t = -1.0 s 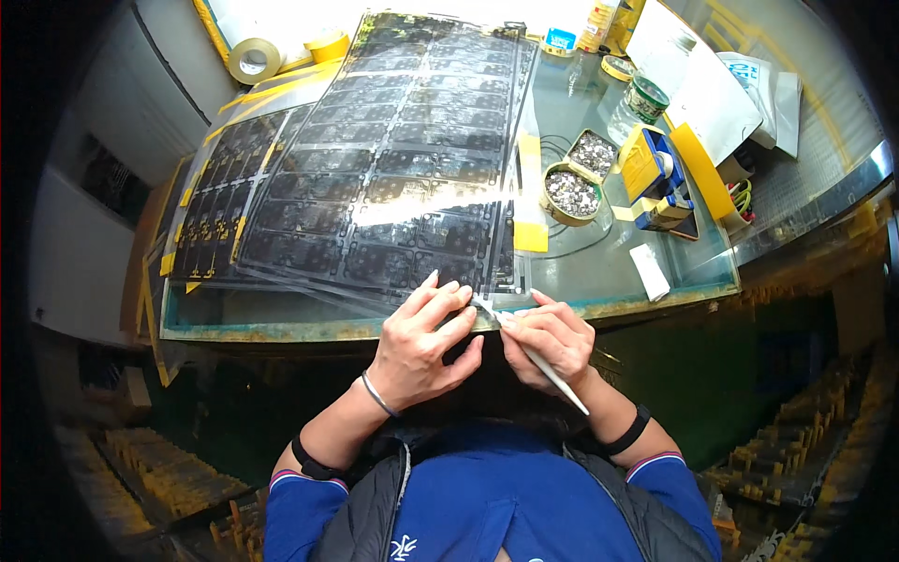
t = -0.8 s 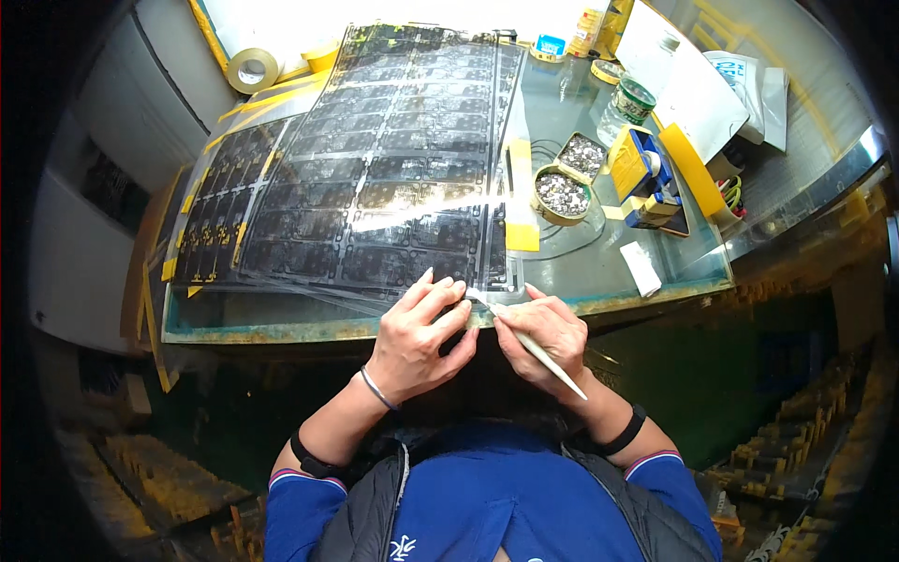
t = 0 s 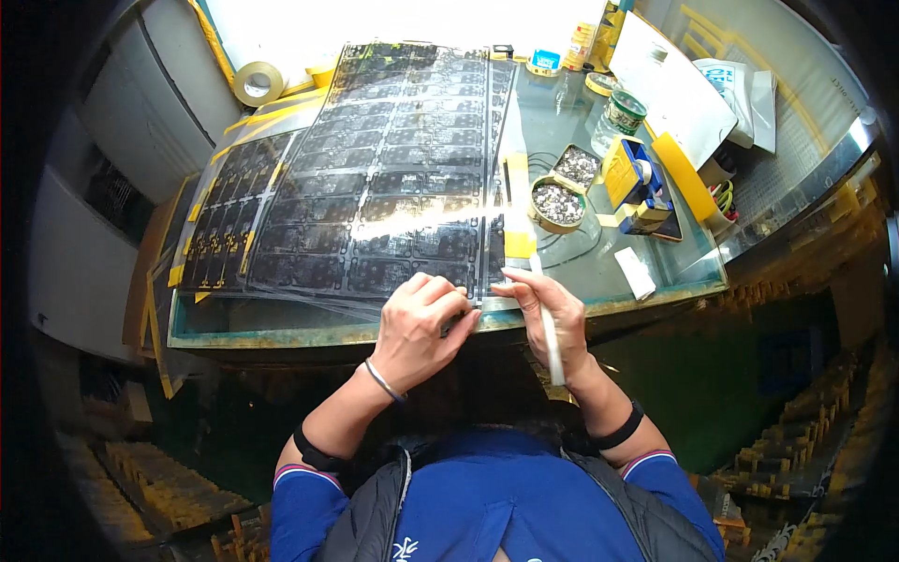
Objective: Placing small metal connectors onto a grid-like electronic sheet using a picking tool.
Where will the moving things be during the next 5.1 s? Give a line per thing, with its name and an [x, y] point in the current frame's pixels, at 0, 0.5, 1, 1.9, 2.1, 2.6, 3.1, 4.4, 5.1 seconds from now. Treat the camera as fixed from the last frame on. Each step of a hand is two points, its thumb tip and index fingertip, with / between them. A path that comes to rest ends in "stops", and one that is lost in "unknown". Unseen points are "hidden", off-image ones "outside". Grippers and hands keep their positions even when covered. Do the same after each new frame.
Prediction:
white-handled picking tool: [546, 318] [531, 315] [545, 305] [537, 306] [533, 310] [527, 315] [525, 315] [543, 296] [717, 343]
transparent film sheet with black circuit grid: [395, 171] [395, 171] [393, 173] [394, 174] [393, 174] [393, 174] [392, 173] [392, 172] [420, 153]
left hand: [471, 316]/[468, 307] [480, 303]/[479, 297] [471, 284]/[472, 281] [477, 296]/[480, 285] [476, 296]/[478, 285] [475, 301]/[480, 292] [476, 302]/[481, 293] [466, 290]/[471, 293] [429, 278]/[438, 282]
right hand: [510, 292]/[507, 277] [490, 313]/[495, 283] [495, 295]/[504, 269] [492, 292]/[509, 279] [491, 297]/[506, 286] [489, 302]/[502, 297] [488, 302]/[511, 306] [489, 298]/[525, 289] [705, 317]/[712, 329]

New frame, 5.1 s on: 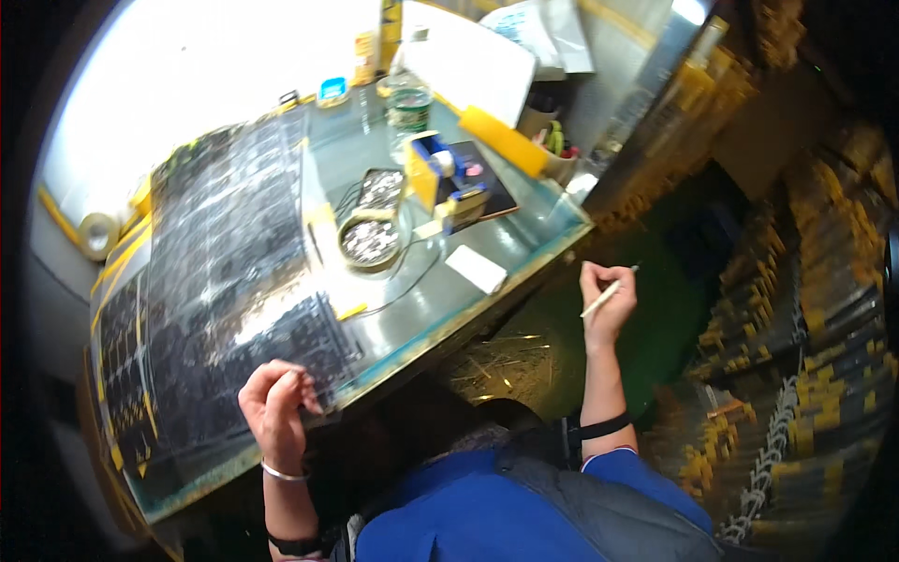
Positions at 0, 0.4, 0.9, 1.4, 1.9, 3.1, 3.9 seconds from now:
white-handled picking tool: [608, 292] [594, 290] [499, 322] [420, 247] stops
transparent film sheet with black circuit grid: [236, 253] [241, 243] [230, 248] [227, 267] [221, 253] [213, 257] [202, 290]
folded white cloth: [476, 270] [476, 270] [476, 270] [483, 271] [507, 75] outside [358, 234]
clear plastic bottle with green label: [407, 104] [407, 104] [407, 104] [407, 104] [407, 104] outside [354, 114]
left hand: [290, 372]/[301, 371] [293, 373]/[300, 373] [302, 372]/[311, 372] [307, 369]/[316, 368] [320, 369]/[329, 369] [330, 373]/[336, 372] [318, 371]/[333, 364]
right hand: [589, 267]/[601, 275] [576, 264]/[586, 270] [472, 294]/[484, 274] [470, 299]/[485, 259] [499, 83]/[490, 64] outside [394, 229]/[364, 210]

